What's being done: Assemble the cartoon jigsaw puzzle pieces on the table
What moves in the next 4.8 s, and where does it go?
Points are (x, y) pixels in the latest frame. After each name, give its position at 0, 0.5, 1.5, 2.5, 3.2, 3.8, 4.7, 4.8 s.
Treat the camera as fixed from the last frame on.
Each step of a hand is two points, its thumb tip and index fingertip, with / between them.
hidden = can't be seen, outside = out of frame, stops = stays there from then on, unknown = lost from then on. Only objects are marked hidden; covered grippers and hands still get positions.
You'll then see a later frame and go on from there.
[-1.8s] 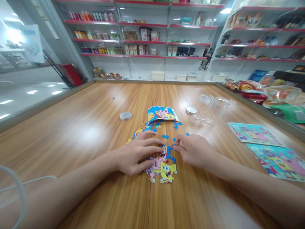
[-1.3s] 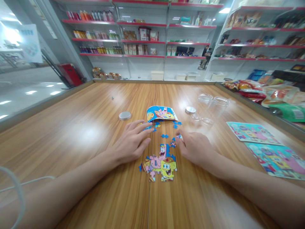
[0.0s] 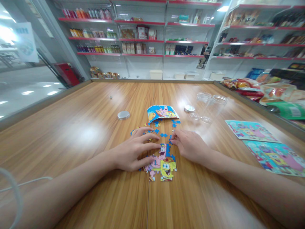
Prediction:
small blue and pink jigsaw piece: (171, 139) (168, 143) (164, 147) (162, 149) (163, 147) (164, 148) stops
left hand: (153, 160)/(162, 149) (153, 160)/(163, 148) (153, 168)/(159, 154) stops
right hand: (174, 140)/(174, 141) (172, 145)/(168, 143) (170, 149)/(164, 147) (164, 154)/(163, 152) (166, 153)/(163, 152) (164, 157)/(166, 155) (164, 154)/(162, 153) (164, 153)/(164, 153)

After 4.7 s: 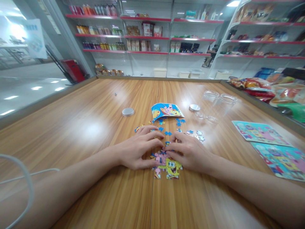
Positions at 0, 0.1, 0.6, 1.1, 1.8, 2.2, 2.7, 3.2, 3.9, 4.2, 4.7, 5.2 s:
partly assembled SpongeBob puzzle section: (166, 162) (166, 162) (166, 162) (166, 162) (166, 162) (166, 162) (166, 162) (166, 163) (166, 165) (171, 166) stops
small blue and pink jigsaw piece: (166, 148) (166, 148) (166, 149) (165, 148) (164, 148) (163, 149) (163, 149) (162, 150) (163, 154) stops
left hand: (158, 166)/(163, 151) (158, 166)/(163, 150) (158, 166)/(163, 151) (158, 166)/(163, 150) (158, 166)/(161, 151) (158, 167)/(161, 151) (158, 167)/(162, 151) (158, 167)/(161, 151) (159, 167)/(161, 150) (164, 169)/(167, 149) (165, 169)/(166, 148) (165, 167)/(168, 143)
right hand: (168, 152)/(166, 151) (168, 151)/(168, 152) (168, 150)/(166, 149) (167, 151)/(163, 149) (167, 151)/(162, 148) (169, 146)/(165, 147) (167, 150)/(164, 149) (167, 151)/(163, 149) (164, 158)/(165, 154) (165, 148)/(168, 151) (164, 148)/(169, 151) (173, 148)/(166, 145)

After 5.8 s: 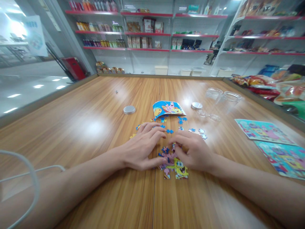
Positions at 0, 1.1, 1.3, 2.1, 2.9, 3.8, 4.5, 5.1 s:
left hand: (166, 163)/(166, 141) (165, 166)/(166, 143) (164, 166)/(165, 143) (164, 166)/(165, 143) (165, 166)/(165, 146) (164, 165)/(163, 147) (162, 163)/(164, 161) (162, 164)/(166, 160)
right hand: (177, 146)/(170, 147) (170, 153)/(170, 149) (169, 151)/(168, 151) (170, 148)/(167, 149) (166, 149)/(166, 148) (169, 149)/(169, 147) stops

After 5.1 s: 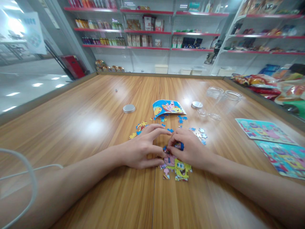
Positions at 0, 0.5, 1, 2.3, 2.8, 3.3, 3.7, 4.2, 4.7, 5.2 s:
left hand: (162, 163)/(165, 159) (162, 163)/(164, 155) (162, 163)/(164, 155) (162, 163)/(163, 152) (162, 163)/(163, 155) (161, 162)/(162, 156) (161, 163)/(158, 156) (160, 159)/(164, 151) (165, 155)/(171, 152) (167, 160)/(176, 154)
right hand: (170, 147)/(172, 149) (171, 148)/(168, 151) (173, 150)/(171, 153) (174, 151)/(170, 154) (175, 153)/(175, 158) (175, 154)/(177, 158) (183, 138)/(179, 144) (179, 170)/(174, 178) (194, 131)/(168, 124) (191, 135)/(166, 127)

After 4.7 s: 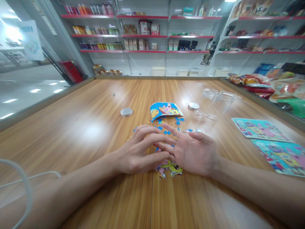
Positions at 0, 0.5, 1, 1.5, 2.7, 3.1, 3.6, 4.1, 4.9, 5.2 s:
left hand: (162, 158)/(168, 155) (165, 162)/(172, 157) (170, 154)/(172, 156) (169, 152)/(171, 151) (168, 152)/(168, 157) (169, 154)/(169, 158) (168, 155)/(167, 157) stops
right hand: (189, 133)/(164, 126) (186, 137)/(163, 130) (183, 137)/(164, 135) (183, 137)/(164, 134) (182, 138)/(168, 137) (183, 142)/(165, 136) (183, 141)/(165, 133) (181, 147)/(161, 134) (180, 148)/(158, 135) (181, 146)/(161, 132)

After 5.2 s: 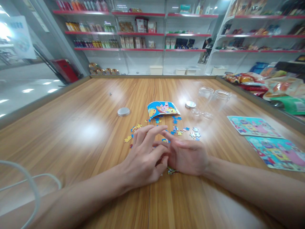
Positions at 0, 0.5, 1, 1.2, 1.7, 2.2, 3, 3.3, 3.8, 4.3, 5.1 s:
left hand: (164, 154)/(164, 155) (165, 154)/(166, 156) (165, 152)/(165, 154) (165, 152)/(164, 154) (164, 154)/(163, 152) (163, 151)/(163, 153) (164, 154)/(166, 156) (164, 156)/(167, 159) (164, 155)/(167, 157) (165, 153)/(164, 148) (137, 130)/(141, 118)
right hand: (177, 145)/(158, 131) (176, 147)/(157, 133) (174, 147)/(156, 132) (175, 148)/(156, 132) (176, 145)/(156, 131) (175, 144)/(155, 131) (175, 144)/(161, 137) (176, 144)/(162, 139) (176, 146)/(157, 135) (177, 148)/(154, 133) (173, 150)/(161, 136)

